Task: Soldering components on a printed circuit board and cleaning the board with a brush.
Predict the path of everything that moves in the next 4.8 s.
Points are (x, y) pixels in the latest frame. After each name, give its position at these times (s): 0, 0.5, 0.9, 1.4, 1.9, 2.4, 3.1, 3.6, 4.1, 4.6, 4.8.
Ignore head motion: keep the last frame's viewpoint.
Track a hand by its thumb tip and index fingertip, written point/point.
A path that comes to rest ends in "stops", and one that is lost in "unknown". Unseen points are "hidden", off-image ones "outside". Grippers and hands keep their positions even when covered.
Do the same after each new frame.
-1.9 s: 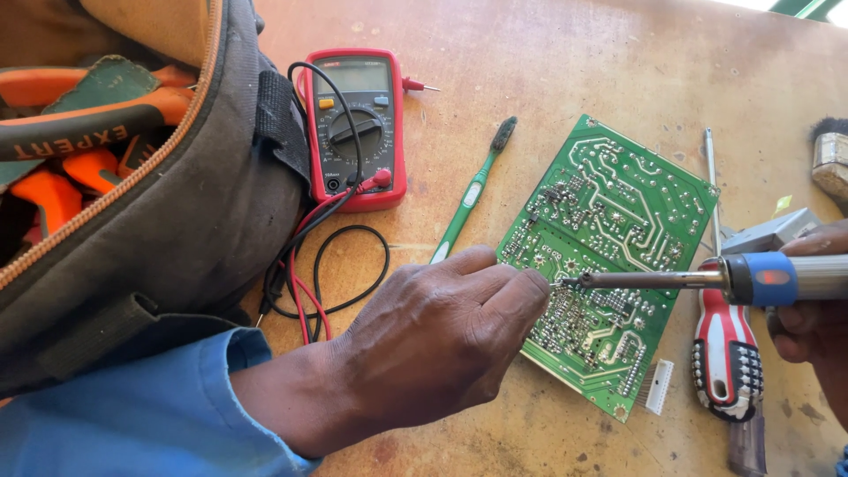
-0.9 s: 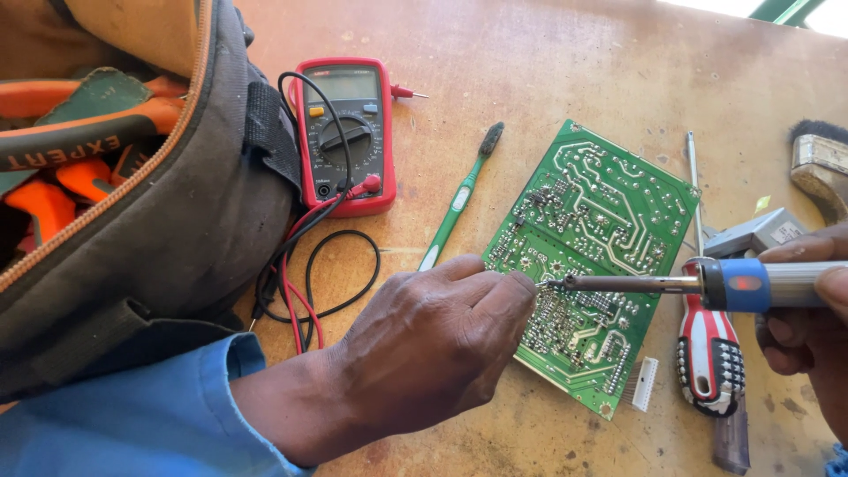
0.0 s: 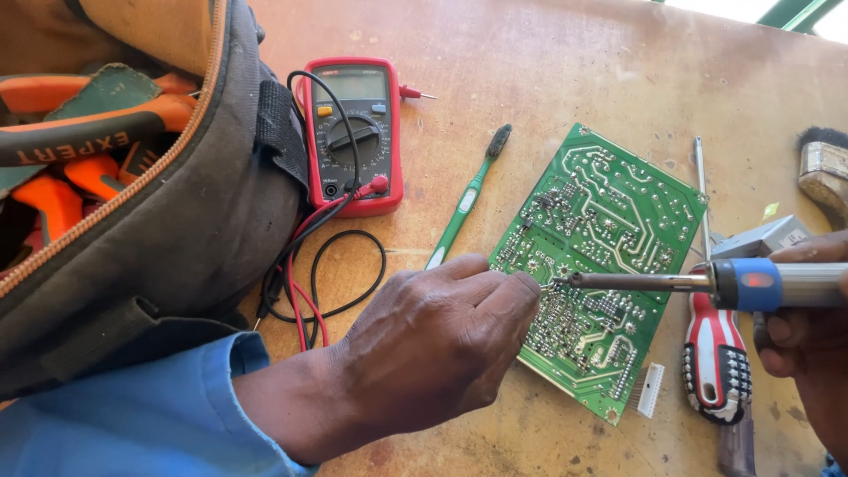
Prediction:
blue and grey soldering iron: (749, 285) (737, 287) (737, 292) (737, 289) (763, 283) outside (845, 191) outside outside (798, 348) (778, 345)
green toothbrush: (468, 200) (468, 200) (468, 200) (468, 200) (468, 200) (468, 200) (468, 200) (468, 200) (472, 190) (483, 206) (504, 224)
grey metal transformer: (762, 240) (762, 240) (762, 240) (762, 240) (762, 240) (762, 240) (781, 256) (814, 185) (689, 198) stops
thin solder wire: (546, 286) (545, 287) (544, 288) (545, 288) (521, 172) (473, 186) (406, 206) stops
left hand: (519, 313)/(503, 326) (516, 312)/(503, 326) (534, 309)/(505, 329) (536, 309)/(508, 324) (455, 204)/(490, 171) (505, 279)/(497, 286) (513, 284)/(515, 284) (541, 322)/(517, 278) (469, 248)/(462, 216) (469, 231)/(465, 232) (483, 252)/(479, 261)
right hand: (839, 266)/(784, 261) (824, 273)/(782, 262) (821, 285)/(775, 269) (823, 278)/(776, 265) outside/(809, 260) outside (741, 290)/(820, 226) (773, 224)/outside (797, 226)/(847, 182) outside/(841, 328) outside/(822, 326)

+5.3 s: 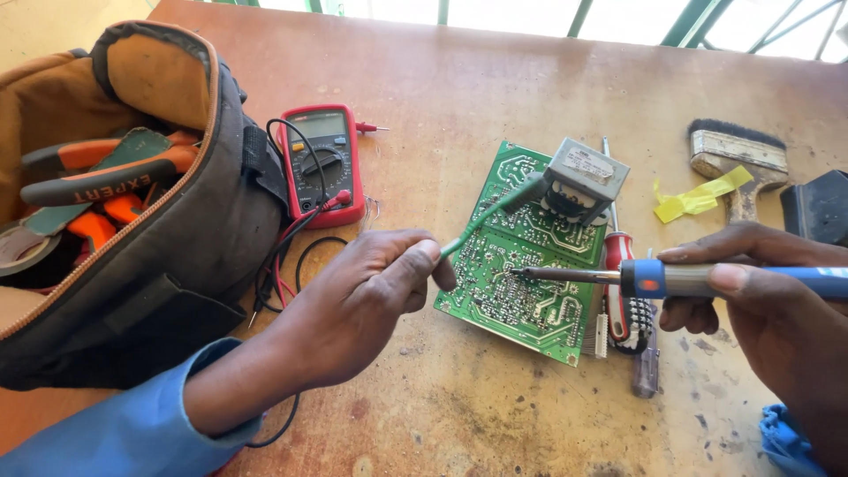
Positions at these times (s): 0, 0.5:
green toothbrush: (457, 244) (460, 319)
left hand: (431, 247)/(445, 292) (449, 335)/(430, 379)
right hand: (713, 276)/(666, 258) (713, 283)/(672, 275)

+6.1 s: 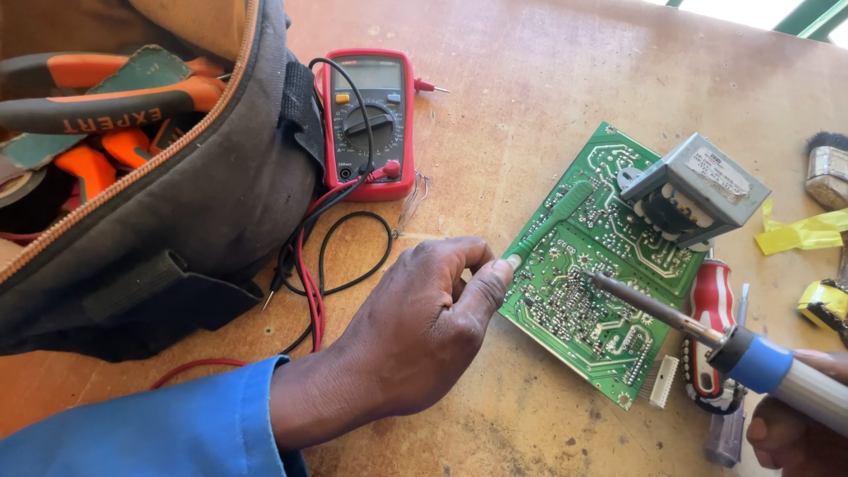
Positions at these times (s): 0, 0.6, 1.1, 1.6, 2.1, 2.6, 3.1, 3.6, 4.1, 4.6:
blue and grey soldering iron: (755, 362) (750, 343) (744, 323) (760, 346) (767, 352) (760, 324) (764, 329) (738, 329) (774, 333) (767, 323)
green toothbrush: (519, 250) (518, 252) (523, 257) (521, 256) (523, 258) (522, 259) (523, 260) (499, 322) (518, 331) (593, 245)
green printed circuit board: (608, 262) (608, 262) (608, 262) (608, 262) (608, 262) (608, 262) (608, 262) (608, 262) (616, 266) (666, 250)
left hand: (510, 263)/(465, 313) (509, 265)/(469, 311) (514, 267)/(471, 315) (510, 270)/(472, 317) (513, 270)/(473, 318) (512, 270)/(470, 316) (513, 272)/(477, 319) (491, 333)/(447, 393) (511, 332)/(456, 383) (573, 253)/(510, 274)

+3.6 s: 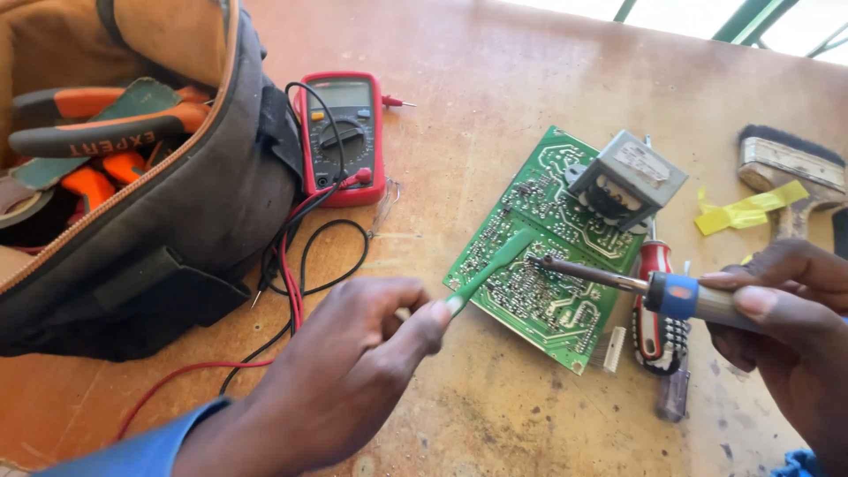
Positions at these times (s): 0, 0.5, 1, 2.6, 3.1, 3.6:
blue and grey soldering iron: (673, 295) (701, 295) (698, 289) hidden hidden (737, 303)
green toothbrush: (460, 297) (478, 306) (532, 225) (472, 273) (469, 273) (474, 302)
green printed circuit board: (556, 248) (563, 246) (600, 228) (546, 259) (542, 258) (548, 262)
left hand: (453, 307)/(417, 360) (473, 307)/(425, 352) (519, 233)/(463, 252) (493, 302)/(421, 321) (492, 300)/(420, 320) (469, 311)/(369, 354)
right hand: (744, 299)/(728, 303) (780, 303)/(751, 302) (775, 307)/(748, 298) unknown

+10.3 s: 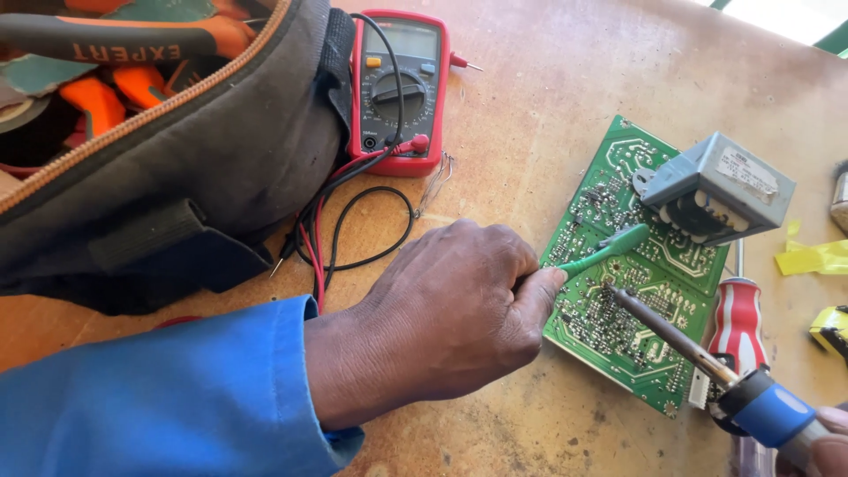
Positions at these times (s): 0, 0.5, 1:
green toothbrush: (551, 274) (545, 321) (552, 318)
left hand: (557, 278)/(491, 318) (539, 322)/(438, 374) (550, 326)/(476, 369)

